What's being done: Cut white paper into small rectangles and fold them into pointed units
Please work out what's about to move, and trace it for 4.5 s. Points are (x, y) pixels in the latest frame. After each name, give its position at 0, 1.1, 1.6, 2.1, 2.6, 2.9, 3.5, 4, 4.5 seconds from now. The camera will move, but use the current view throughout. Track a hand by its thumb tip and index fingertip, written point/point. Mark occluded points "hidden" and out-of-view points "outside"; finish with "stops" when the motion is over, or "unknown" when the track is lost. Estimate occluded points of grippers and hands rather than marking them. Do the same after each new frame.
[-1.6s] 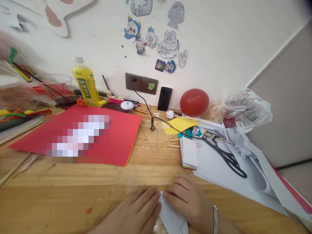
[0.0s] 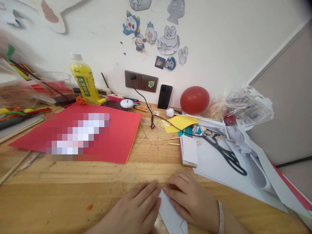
left hand: outside/(161, 205) (161, 231)/(160, 202) (161, 230)/(159, 202) outside/(161, 204) outside/(162, 208) (163, 233)/(161, 209) (164, 233)/(161, 214) (158, 218)/(161, 204) (158, 232)/(161, 203)
right hand: (171, 195)/(163, 191) (171, 199)/(162, 191) (170, 193)/(165, 192) (172, 193)/(164, 191) (171, 193)/(164, 192) (171, 193)/(165, 192) (181, 194)/(172, 196) (178, 191)/(169, 187) (174, 198)/(166, 194)

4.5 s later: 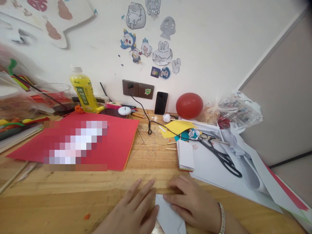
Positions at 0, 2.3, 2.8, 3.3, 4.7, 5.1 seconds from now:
left hand: outside/(160, 210) (156, 221)/(161, 209) (154, 224)/(161, 211) (156, 227)/(162, 209) (157, 227)/(167, 205) (156, 228)/(165, 206)
right hand: (172, 203)/(164, 200) (167, 194)/(165, 196) (166, 197)/(167, 202) (169, 205)/(167, 210) (173, 201)/(169, 201) (176, 213)/(167, 199)

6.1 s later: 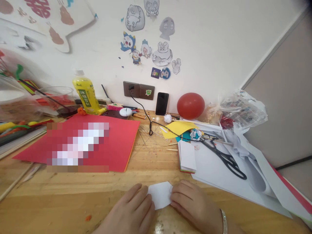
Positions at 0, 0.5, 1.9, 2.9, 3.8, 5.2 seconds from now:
folded white paper: (160, 195) (158, 190) (158, 188) stops
left hand: (150, 211)/(156, 208) (147, 198)/(147, 211) (145, 188)/(145, 197) (141, 192)/(146, 200) (142, 189)/(146, 195) (140, 189)/(143, 194)
right hand: (171, 200)/(169, 204) (172, 192)/(171, 198) (159, 197)/(158, 193) (160, 197)/(158, 193) (172, 193)/(161, 198) (178, 195)/(169, 197)

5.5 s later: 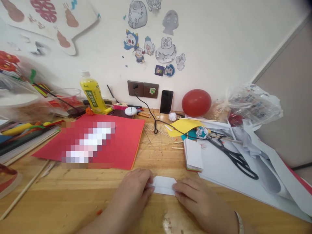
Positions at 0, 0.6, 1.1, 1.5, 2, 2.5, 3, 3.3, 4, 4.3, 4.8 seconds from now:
folded white paper: (164, 185) (160, 184) (163, 196) (162, 192) (162, 191) (163, 190) (163, 186) (163, 186) stops
right hand: (180, 193)/(172, 192) (180, 198)/(166, 194) (180, 197)/(171, 198) (176, 194)/(169, 193) (171, 195)/(170, 197) (174, 193)/(169, 195) (176, 187)/(175, 192) (178, 187)/(178, 191) (178, 186)/(176, 187) (178, 186)/(176, 186) (164, 193)/(159, 189)

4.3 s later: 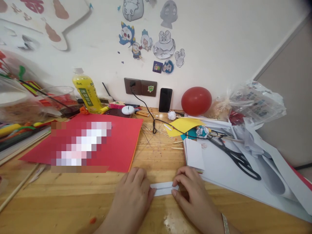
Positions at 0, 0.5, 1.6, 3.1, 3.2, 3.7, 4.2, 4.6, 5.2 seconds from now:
folded white paper: (163, 189) (161, 186) (160, 187) (164, 192) (164, 192) (164, 197) (164, 206) (170, 206) (170, 210)
left hand: (148, 184)/(149, 188) (148, 184)/(150, 187) (146, 185)/(148, 190) (151, 190)/(156, 193) (151, 191)/(156, 193) (154, 198)/(164, 197) (165, 203)/(159, 218) (165, 206)/(158, 227) (161, 212)/outside
right hand: (178, 188)/(176, 189) (164, 197)/(158, 193) (177, 190)/(166, 190) (172, 192)/(172, 193) (172, 195)/(172, 193) (172, 198)/(171, 201) (171, 205)/(169, 205) (168, 208)/(170, 211) (174, 214)/(175, 227)

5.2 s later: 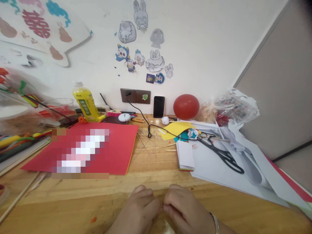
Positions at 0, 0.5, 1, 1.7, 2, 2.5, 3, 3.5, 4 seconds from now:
folded white paper: (163, 203) (164, 206) (159, 200) (158, 196) (160, 196) (159, 200) (160, 215) (163, 207) (164, 202)
left hand: (156, 206)/(157, 225) (156, 202)/(151, 222) (156, 202)/(151, 210) (153, 197)/(150, 213) (152, 195)/(157, 206) (148, 195)/(147, 209) (157, 209)/(151, 224) (146, 207)/(152, 221) (148, 199)/(149, 212)
right hand: (165, 205)/(167, 218) (172, 202)/(167, 214) (174, 197)/(173, 204) (168, 199)/(169, 200) (170, 195)/(171, 204) (168, 199)/(169, 208) (164, 219)/(166, 223) (169, 210)/(170, 215) (176, 201)/(181, 214)

